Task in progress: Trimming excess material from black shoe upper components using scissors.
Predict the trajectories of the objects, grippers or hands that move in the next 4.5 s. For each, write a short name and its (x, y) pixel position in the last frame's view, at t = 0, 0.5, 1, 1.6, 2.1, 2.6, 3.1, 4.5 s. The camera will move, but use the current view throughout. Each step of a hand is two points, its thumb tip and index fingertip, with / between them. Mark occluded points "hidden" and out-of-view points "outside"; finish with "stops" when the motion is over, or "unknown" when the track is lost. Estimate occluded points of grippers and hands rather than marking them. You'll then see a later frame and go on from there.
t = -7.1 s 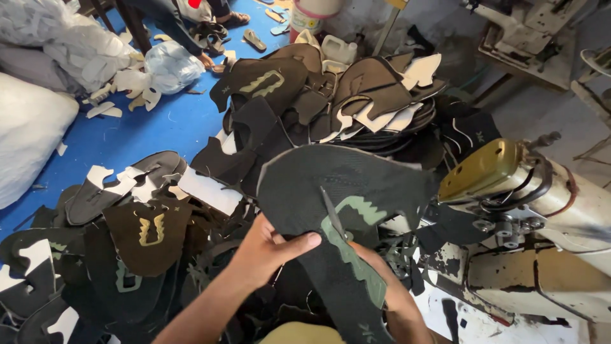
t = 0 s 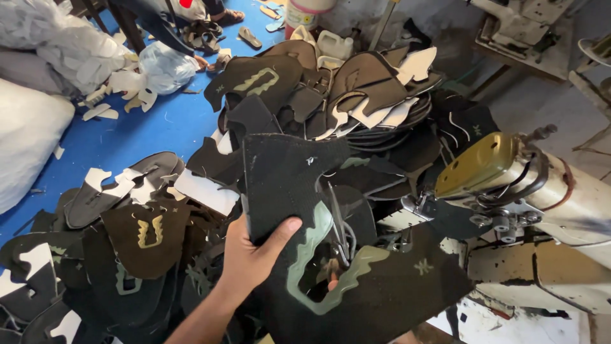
metal scissors: hidden hidden (322, 238) (328, 264) (347, 265) (342, 270) (347, 255) (410, 253)
black shoe upper with green trim: (320, 263) (313, 274) (302, 266) (111, 291) (148, 232) stops
black shoe upper with green trim: (256, 82) (256, 82) (256, 82) (256, 82) (256, 82) (256, 82) (271, 100) (314, 261)
stack of black shoe uppers: hidden hidden hidden hidden hidden hidden (261, 75) (271, 88)
left hand: (292, 223)/(289, 215) (292, 230)/(288, 224) (277, 233)/(272, 225) (77, 287)/(26, 279) (240, 166)/(249, 130) (274, 122)/(242, 82) (284, 147)/(262, 113) (285, 265)/(287, 217)

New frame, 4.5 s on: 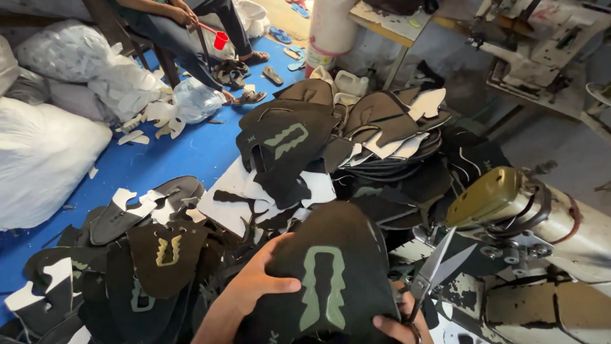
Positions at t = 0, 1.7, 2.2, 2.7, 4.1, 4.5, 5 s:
metal scissors: (422, 285) hidden hidden (353, 281) (342, 288) (332, 287) (331, 295)
black shoe upper with green trim: (325, 282) (311, 204) (307, 204) (322, 221) (312, 218) (312, 221) (307, 231)
left hand: (297, 286)/(301, 240) (312, 253)/(311, 239) (311, 258)/(313, 247) (314, 266)/(314, 253) (298, 262)/(294, 240) (283, 244)/(284, 227) (284, 243)/(284, 218)

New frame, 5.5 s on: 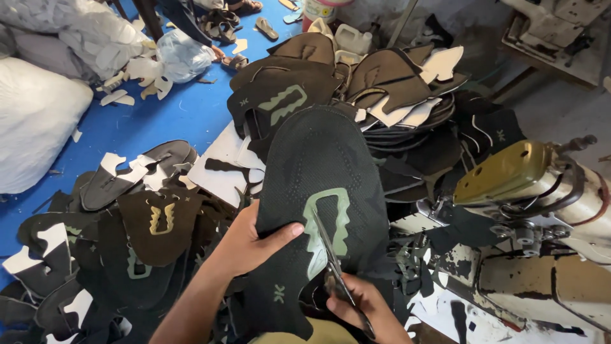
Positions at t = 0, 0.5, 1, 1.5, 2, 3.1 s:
metal scissors: (335, 268) (340, 269) (345, 271) (341, 270) (347, 255) (354, 248)
black shoe upper with green trim: (325, 220) (331, 228) (333, 222) (339, 237) (342, 226) (357, 239)
left hand: (297, 229)/(296, 205) (307, 241)/(308, 214) (303, 234)/(303, 210) (309, 241)/(312, 211) (318, 240)/(319, 215) (313, 227)/(314, 193)
right hand: (329, 302)/(331, 296) (333, 302)/(340, 300) (337, 305)/(338, 304) (332, 304)/(322, 283) (343, 299)/(326, 261) (365, 289)/(351, 249)

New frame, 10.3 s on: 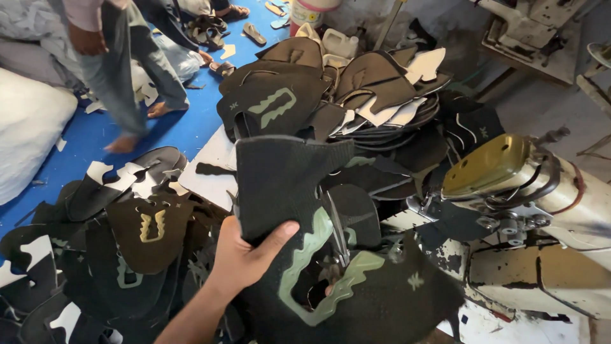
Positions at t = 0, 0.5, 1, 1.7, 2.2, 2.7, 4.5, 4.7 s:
metal scissors: hidden hidden (321, 220) (337, 262) (348, 262) (356, 263) hidden (369, 260)
black shoe upper with green trim: (318, 272) (305, 275) (269, 267) (149, 220) (149, 220) (149, 220) (149, 220) hidden
stack of black shoe uppers: (272, 107) (272, 107) (272, 107) (272, 107) (268, 104) (273, 115) (295, 220) (295, 220)
left hand: (292, 229)/(286, 232) (287, 228)/(281, 232) (235, 234)/(226, 214) (216, 130)/(176, 121) (249, 85)/(222, 86) (248, 96)/(238, 86) (274, 68)/(232, 34) (267, 82)/(246, 53)

